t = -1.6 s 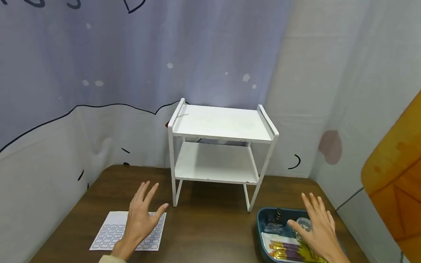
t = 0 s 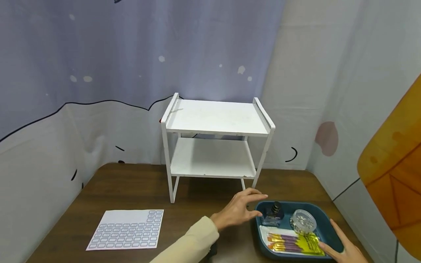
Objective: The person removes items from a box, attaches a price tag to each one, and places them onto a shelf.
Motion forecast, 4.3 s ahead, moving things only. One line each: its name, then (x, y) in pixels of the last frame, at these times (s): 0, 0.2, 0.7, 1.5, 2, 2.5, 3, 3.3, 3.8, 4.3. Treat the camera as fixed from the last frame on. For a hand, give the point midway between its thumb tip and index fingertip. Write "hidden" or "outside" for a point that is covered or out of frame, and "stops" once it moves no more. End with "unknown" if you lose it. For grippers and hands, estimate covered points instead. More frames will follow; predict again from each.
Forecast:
dark glass ink bottle with black cap: (273, 215) (273, 215) (273, 216) (275, 217) (276, 217) (276, 216) (271, 207) (251, 208) (222, 211) (212, 213)
left hand: (262, 204) (269, 206) (274, 209) (277, 209) (277, 209) (278, 206) (270, 199) (251, 200) (221, 205) (211, 206)

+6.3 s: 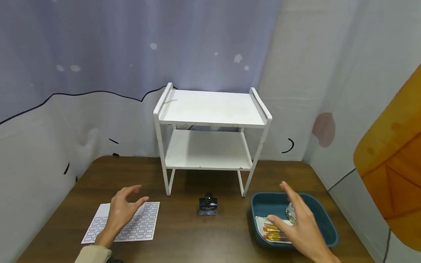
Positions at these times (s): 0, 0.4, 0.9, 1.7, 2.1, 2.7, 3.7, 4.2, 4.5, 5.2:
white sheet of blue-bordered price labels: (123, 222) (123, 222) (123, 222) (125, 221) (127, 219) (128, 218) (153, 206) (172, 201) (179, 203) (192, 220)
left hand: (143, 191) (124, 196) (109, 202) (108, 206) (115, 202) (116, 199) (134, 185) (145, 190) (152, 192) (160, 195)
right hand: (271, 197) (191, 217) (147, 235) (141, 245) (141, 245) (142, 241) (179, 197) (201, 191) (209, 194) (220, 199)

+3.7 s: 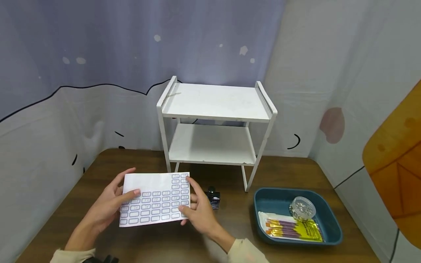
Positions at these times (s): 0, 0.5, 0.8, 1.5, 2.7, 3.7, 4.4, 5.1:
white sheet of blue-bordered price labels: (156, 199) (174, 195) (181, 197) (194, 214) (201, 238) (201, 238) (198, 240) (207, 240)
left hand: (138, 177) (148, 183) (155, 185) (163, 188) (200, 205) (206, 214) (205, 214) (207, 217)
right hand: (181, 191) (204, 186) (211, 188) (222, 194) (221, 200) (221, 202) (220, 201) (221, 198)

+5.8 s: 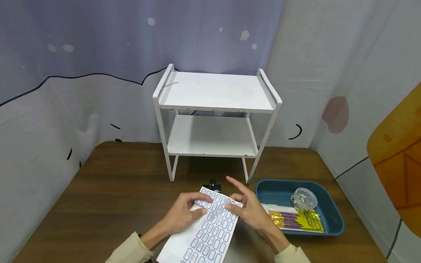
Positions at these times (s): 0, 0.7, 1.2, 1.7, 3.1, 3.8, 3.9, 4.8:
white sheet of blue-bordered price labels: (202, 233) (202, 232) (200, 234) (186, 239) (140, 218) stops
small white price sticker: hidden hidden (204, 202) (183, 182) (145, 182) (166, 188) (171, 192) (192, 198)
left hand: (208, 205) (208, 205) (206, 203) (182, 182) (146, 181) (168, 188) (172, 189) (192, 196)
right hand: (223, 190) (223, 191) (220, 193) (209, 203) (171, 215) (211, 185) stops

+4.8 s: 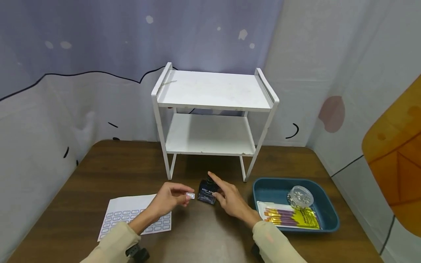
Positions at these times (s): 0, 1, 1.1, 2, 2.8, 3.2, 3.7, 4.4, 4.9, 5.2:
dark glass ink bottle with black cap: (208, 191) (205, 195) (204, 196) (203, 197) (201, 198) (202, 198) (203, 198) (206, 198) (212, 190) (212, 184)
small white price sticker: (190, 196) (203, 195) (203, 196) (202, 196) (201, 199) (201, 198) (204, 199) (206, 197) (212, 189) (212, 183)
left hand: (190, 194) (200, 191) (200, 191) (198, 190) (196, 191) (197, 190) (198, 191) (199, 188) (173, 151) (153, 122)
right hand: (209, 183) (205, 184) (205, 184) (202, 186) (201, 188) (202, 188) (205, 188) (209, 186) (215, 179) (216, 172)

